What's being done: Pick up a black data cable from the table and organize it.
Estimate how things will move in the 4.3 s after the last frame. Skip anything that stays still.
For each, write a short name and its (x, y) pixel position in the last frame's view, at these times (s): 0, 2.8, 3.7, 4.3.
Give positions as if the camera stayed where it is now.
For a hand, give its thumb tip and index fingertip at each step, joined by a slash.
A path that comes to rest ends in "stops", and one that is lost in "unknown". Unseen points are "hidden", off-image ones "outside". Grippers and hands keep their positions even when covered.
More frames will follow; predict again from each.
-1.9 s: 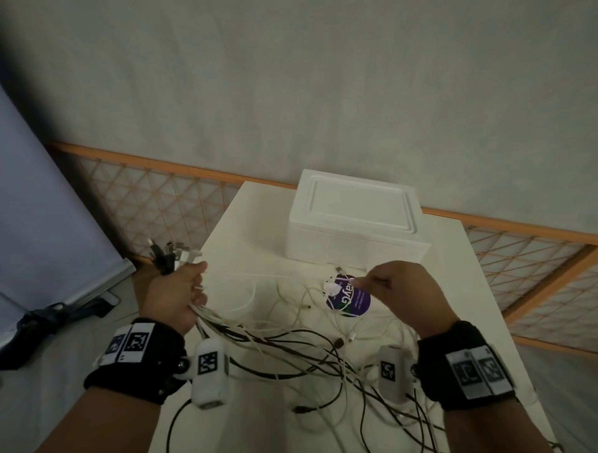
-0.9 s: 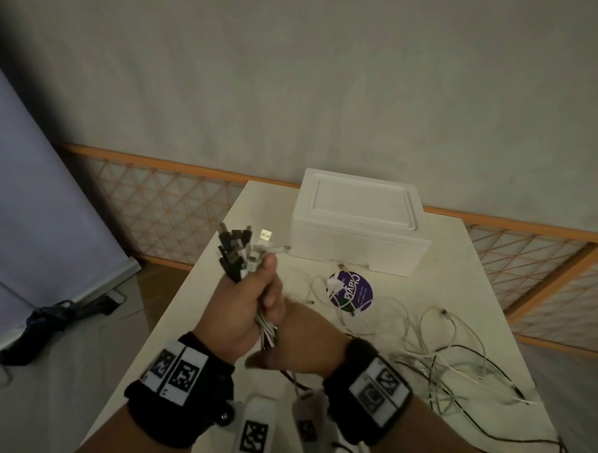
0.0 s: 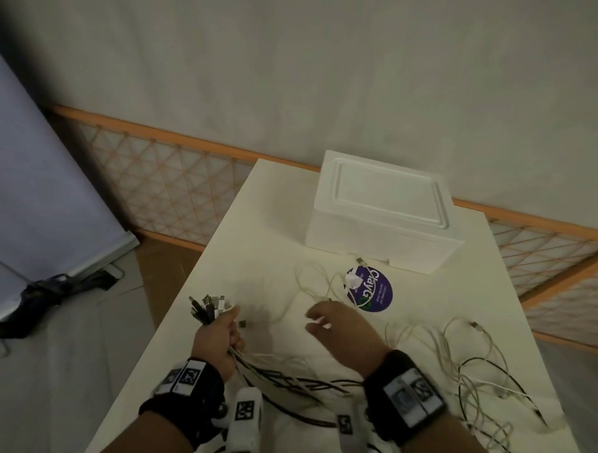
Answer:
bundle of black and white data cables: (285, 381) (290, 351) (297, 326) (313, 338)
left hand: (239, 310)/(224, 323) (159, 287)/(155, 298) (289, 270)/(290, 297) (278, 268)/(285, 283)
right hand: (306, 323)/(306, 311) outside/(573, 296) (287, 344)/(302, 300) (372, 291)/(373, 291)

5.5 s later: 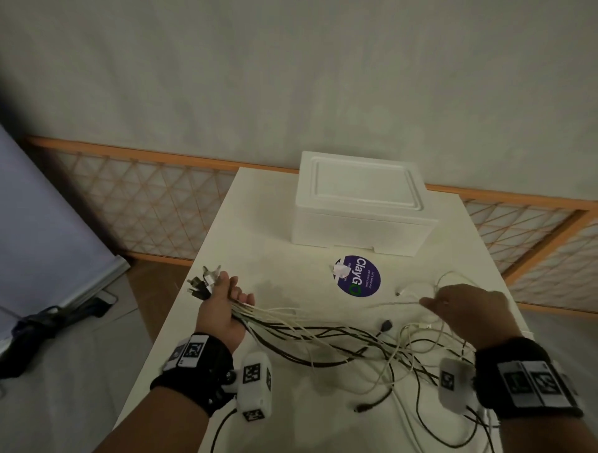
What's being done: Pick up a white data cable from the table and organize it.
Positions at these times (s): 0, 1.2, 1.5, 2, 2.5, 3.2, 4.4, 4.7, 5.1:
bundle of black and white data cables: (308, 338) (269, 301) (275, 292) (303, 290) (335, 290) (326, 298) (325, 287) (323, 283) (318, 280)
left hand: (224, 272)/(235, 281) (256, 259)/(271, 251) (270, 274)/(276, 274) (301, 301)/(302, 290) (331, 296)/(336, 292) (316, 278)/(326, 282) (324, 252)/(321, 258) (318, 253)/(332, 251) (357, 291)/(332, 268)
right hand: (420, 295)/(437, 309) (261, 315)/(269, 316) (269, 307)/(264, 295) (299, 308)/(297, 301) (324, 302)/(330, 303) (316, 309)/(321, 301) (317, 290)/(321, 298) (312, 288)/(316, 290) (309, 296)/(316, 303)

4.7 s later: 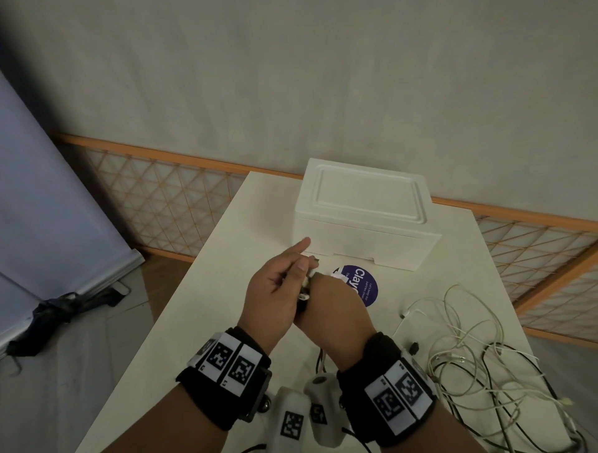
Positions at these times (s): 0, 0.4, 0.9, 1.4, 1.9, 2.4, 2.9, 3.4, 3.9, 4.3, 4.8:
bundle of black and white data cables: (305, 290) (297, 287) (286, 280) (294, 282) (294, 288) (280, 294) (286, 326) (276, 313) (303, 278) (284, 274) (290, 279)
left hand: (300, 259)/(315, 258) (330, 300)/(311, 275) (302, 266)/(307, 270) (274, 230)/(297, 219) (292, 237)/(310, 244) (304, 332)/(301, 292) (287, 315)/(290, 277) (287, 291)/(286, 265) (281, 299)/(276, 259) (322, 305)/(319, 290) (238, 206)/(234, 229)
right hand: (295, 294)/(299, 296) (289, 302)/(296, 310) (281, 297)/(275, 296) (292, 290)/(292, 285) (281, 286)/(276, 263) (282, 307)/(280, 273) (290, 316)/(280, 289) (285, 313)/(280, 279) (294, 282)/(296, 269) (261, 297)/(280, 248) (337, 326)/(335, 326)

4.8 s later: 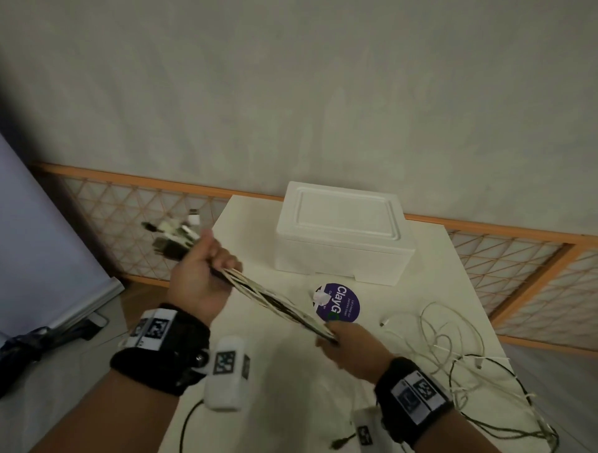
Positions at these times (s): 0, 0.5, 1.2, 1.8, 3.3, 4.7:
bundle of black and white data cables: (271, 299) (299, 293) (322, 276) (312, 241) (261, 192) (254, 199)
left hand: (218, 230)/(214, 253) (234, 289)/(210, 273) (286, 252)/(287, 259) (289, 214)/(285, 222) (205, 150)/(210, 158) (196, 162)/(192, 176)
right hand: (319, 343)/(317, 344) (327, 289)/(325, 291) (348, 332)/(352, 317) (347, 256)/(331, 268) (377, 318)/(397, 275) (352, 342)/(360, 294)

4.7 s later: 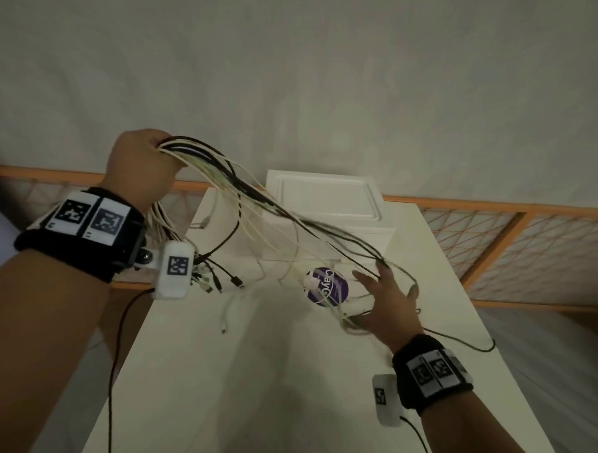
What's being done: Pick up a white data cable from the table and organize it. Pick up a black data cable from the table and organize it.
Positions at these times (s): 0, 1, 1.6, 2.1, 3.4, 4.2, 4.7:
bundle of black and white data cables: (245, 189) (283, 224) (245, 190) (258, 169) (287, 149) (297, 196) (264, 181)
left hand: (180, 153)/(179, 167) (253, 206)/(251, 217) (190, 150)/(202, 147) (205, 124)/(206, 123) (252, 111)/(269, 97) (267, 172)/(289, 162) (199, 131)/(217, 121)
right hand: (349, 319)/(352, 274) (326, 191)/(318, 174) (374, 350)/(359, 316) (395, 359)/(409, 307) (361, 318)/(387, 280) (303, 265)/(303, 246) (412, 352)/(427, 320)

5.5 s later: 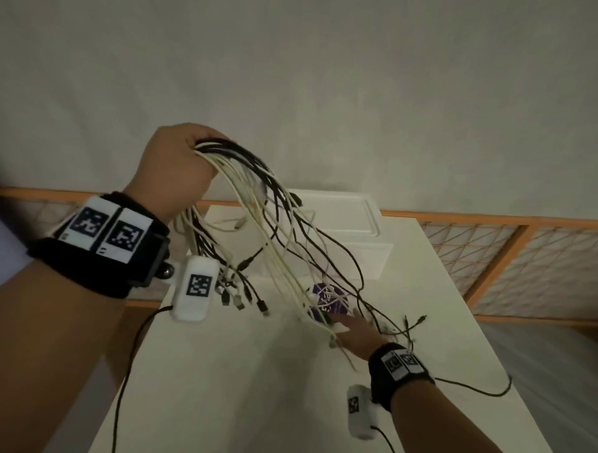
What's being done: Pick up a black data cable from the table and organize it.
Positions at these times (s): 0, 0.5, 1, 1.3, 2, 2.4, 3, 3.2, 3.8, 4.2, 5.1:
bundle of black and white data cables: (257, 191) (246, 191) (215, 166) (250, 173) (249, 227) (290, 234) (315, 282) (314, 273) (293, 284) (286, 276) (311, 308)
left hand: (217, 155)/(237, 144) (196, 155)/(210, 145) (163, 132)/(169, 116) (220, 141)/(236, 125) (175, 166)/(184, 158) (262, 211)/(275, 204) (268, 264)/(281, 259) (291, 274)/(292, 254) (299, 286)/(297, 260) (290, 288)/(297, 329) (239, 245)/(238, 267)
right hand: (330, 347)/(319, 321) (375, 357)/(381, 333) (379, 412)/(381, 358) (317, 238)/(332, 199) (401, 368)/(403, 356) (339, 264)/(365, 208) (353, 329)/(367, 294) (326, 306)/(332, 240) (294, 283)/(286, 259) (307, 270)/(303, 280) (358, 342)/(365, 320)

